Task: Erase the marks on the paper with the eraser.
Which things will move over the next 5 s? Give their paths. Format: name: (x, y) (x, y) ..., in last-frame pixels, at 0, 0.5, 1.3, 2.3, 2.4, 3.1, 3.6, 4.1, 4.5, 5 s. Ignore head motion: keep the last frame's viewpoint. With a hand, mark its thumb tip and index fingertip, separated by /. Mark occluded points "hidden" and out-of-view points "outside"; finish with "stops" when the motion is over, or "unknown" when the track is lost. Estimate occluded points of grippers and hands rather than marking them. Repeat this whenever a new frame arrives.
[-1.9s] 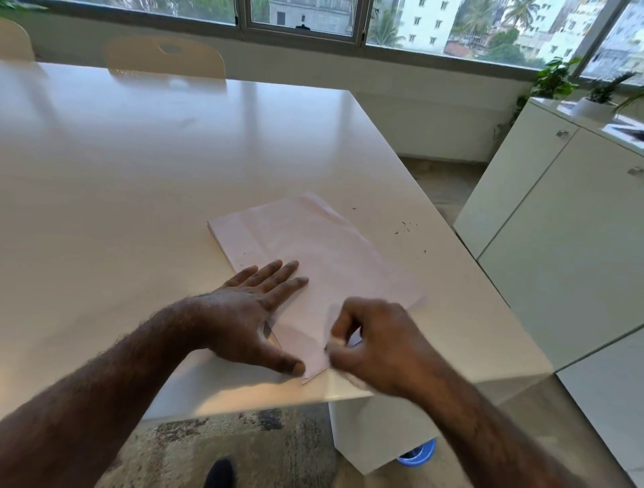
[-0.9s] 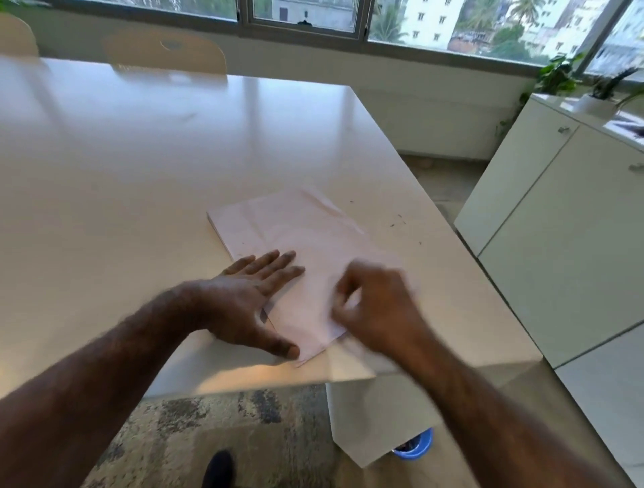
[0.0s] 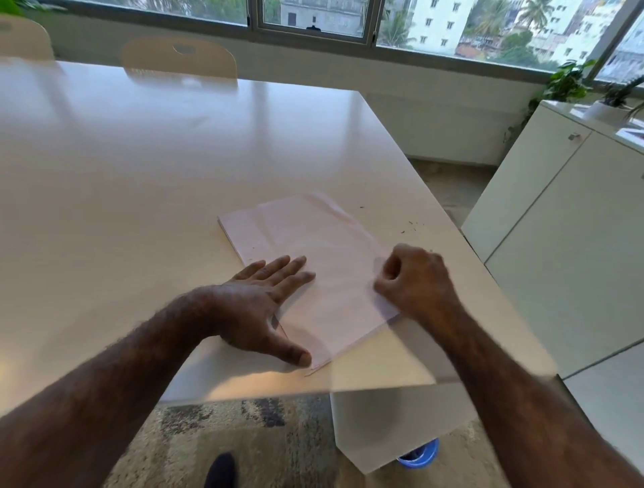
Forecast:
small whitish eraser: hidden hidden (325, 308) (413, 262) (377, 299) (388, 301) hidden hidden hidden (305, 303)
left hand: (307, 363)/(316, 271) (304, 361)/(313, 269) (313, 351)/(314, 267) (313, 356)/(316, 268) (312, 356)/(316, 268) (314, 355)/(317, 270) (315, 357)/(317, 270) (312, 354)/(316, 268) (312, 355)/(314, 270) (292, 272)/(295, 247)
right hand: (378, 278)/(384, 276) (292, 312)/(296, 312) (325, 306)/(331, 299) (412, 263)/(417, 263) (383, 296)/(389, 295) (390, 304)/(397, 298) (410, 256)/(419, 256) (371, 264)/(378, 263) (380, 263)/(387, 260) (308, 299)/(292, 297)

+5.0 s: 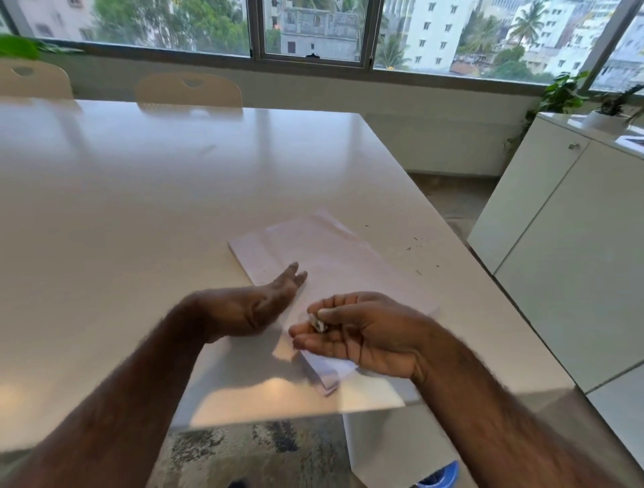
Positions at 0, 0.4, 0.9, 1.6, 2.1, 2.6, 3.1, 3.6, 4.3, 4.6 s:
small whitish eraser: (317, 323) (307, 340) (347, 281) (346, 259) hidden hidden hidden hidden hidden (443, 271)
left hand: (304, 295)/(305, 268) (286, 264)/(305, 263) (301, 282)/(313, 274) (322, 328)/(322, 295) (316, 320)/(321, 292) (312, 312)/(325, 293) (311, 312)/(325, 293) (312, 313)/(324, 293) (332, 358)/(324, 292) (327, 363)/(324, 296)
right hand: (320, 319)/(304, 318) (308, 336)/(294, 337) (349, 282)/(343, 277) (349, 253)/(343, 252) (295, 249)/(287, 248) (339, 236)/(339, 226) (349, 232)/(350, 222) (417, 246)/(411, 239) (409, 286)/(411, 284) (437, 274)/(446, 276)

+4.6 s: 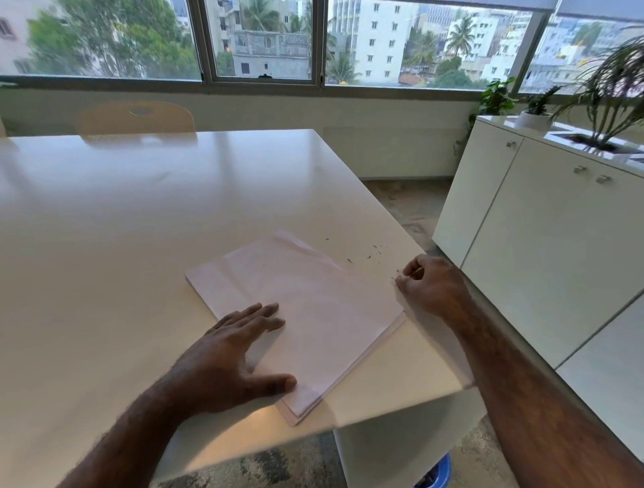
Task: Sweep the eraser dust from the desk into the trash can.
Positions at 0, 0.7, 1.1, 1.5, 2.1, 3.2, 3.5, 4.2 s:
small whitish eraser: (399, 275) (405, 283) (405, 283) (405, 283) (367, 240) (308, 236) stops
stack of white paper: (292, 314) (285, 318) (269, 331) (268, 337) (268, 337) (268, 337) (268, 337) (252, 346)
left hand: (293, 385)/(288, 315) (222, 270)/(204, 256) (215, 273)/(195, 266) (214, 270)/(203, 253) (213, 278)/(206, 259) (212, 277)/(205, 258) (213, 278)/(205, 258) (210, 284)/(198, 269)
right hand: (396, 278)/(404, 279) (343, 292)/(356, 289) (318, 314)/(336, 307) (274, 262)/(281, 260) (364, 241)/(364, 235) (308, 240)/(304, 237) (311, 285)/(317, 274) (298, 321)/(310, 315)

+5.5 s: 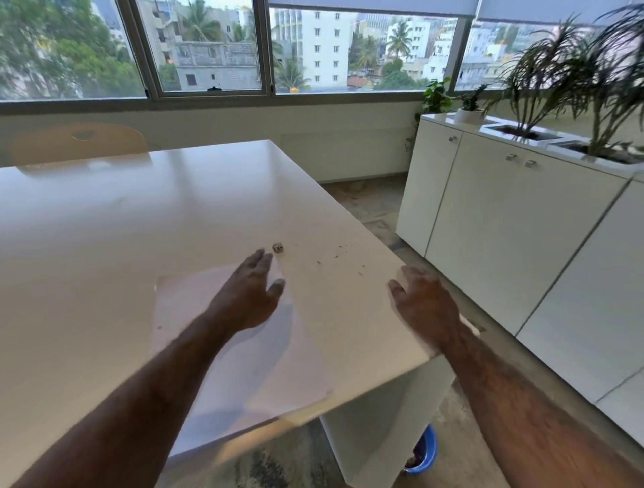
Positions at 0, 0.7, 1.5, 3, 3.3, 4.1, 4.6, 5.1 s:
left hand: (281, 276)/(267, 247) (354, 242)/(321, 232) (368, 245)/(355, 231) (414, 286)/(411, 261) (403, 282)/(382, 255) (403, 279)/(369, 251) (446, 311)/(431, 281) (441, 297)/(399, 272)
right hand: (393, 281)/(403, 275) (402, 273)/(403, 257) (417, 276)/(418, 270) (430, 285)/(420, 277) (437, 282)/(423, 276) (441, 284)/(430, 275) (438, 288)/(425, 284) (451, 295)/(435, 292)

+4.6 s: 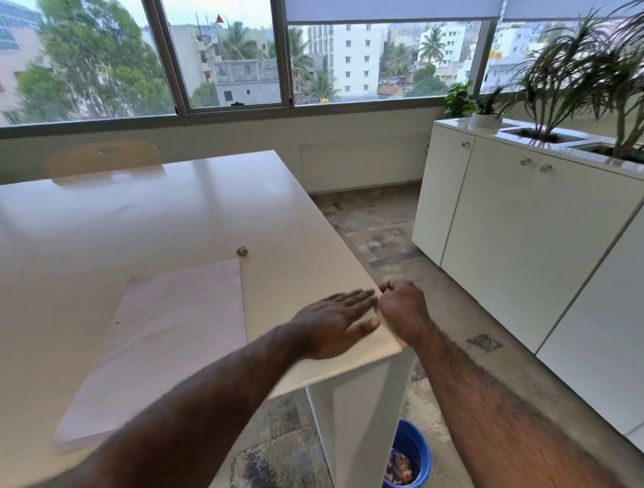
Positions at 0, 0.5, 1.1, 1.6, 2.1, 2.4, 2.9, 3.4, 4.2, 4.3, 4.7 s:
dark eraser dust: hidden hidden hidden (365, 315) (367, 316) (366, 315) (378, 314) stops
left hand: (379, 320)/(377, 290) (381, 306)/(350, 280) (369, 306)/(377, 294) (384, 324)/(352, 290) (379, 327)/(373, 289) (379, 326)/(371, 290) (394, 329)/(367, 292) (383, 289)/(362, 267) (451, 332)/(443, 329) (437, 349)/(429, 347) (413, 422)/(412, 427)
right hand: (388, 298)/(378, 293) (398, 305)/(386, 301) (396, 308)/(388, 309) (400, 313)/(394, 317) (402, 315)/(397, 318) (401, 315)/(397, 316) (405, 314)/(394, 323) (410, 300)/(398, 313) (468, 329)/(458, 348) (463, 344)/(455, 362) (446, 410)/(439, 414)

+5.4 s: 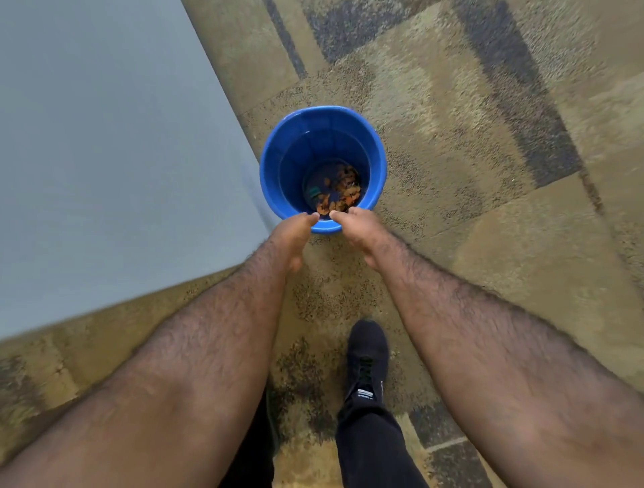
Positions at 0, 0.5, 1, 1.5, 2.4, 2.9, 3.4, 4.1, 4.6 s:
blue plastic trash can: (323, 170) (307, 134) hidden hidden hidden hidden hidden hidden hidden
left hand: (318, 218)/(306, 220) (298, 196)/(287, 200) unknown
right hand: (330, 212)/(347, 210) (325, 185)/(356, 173) unknown

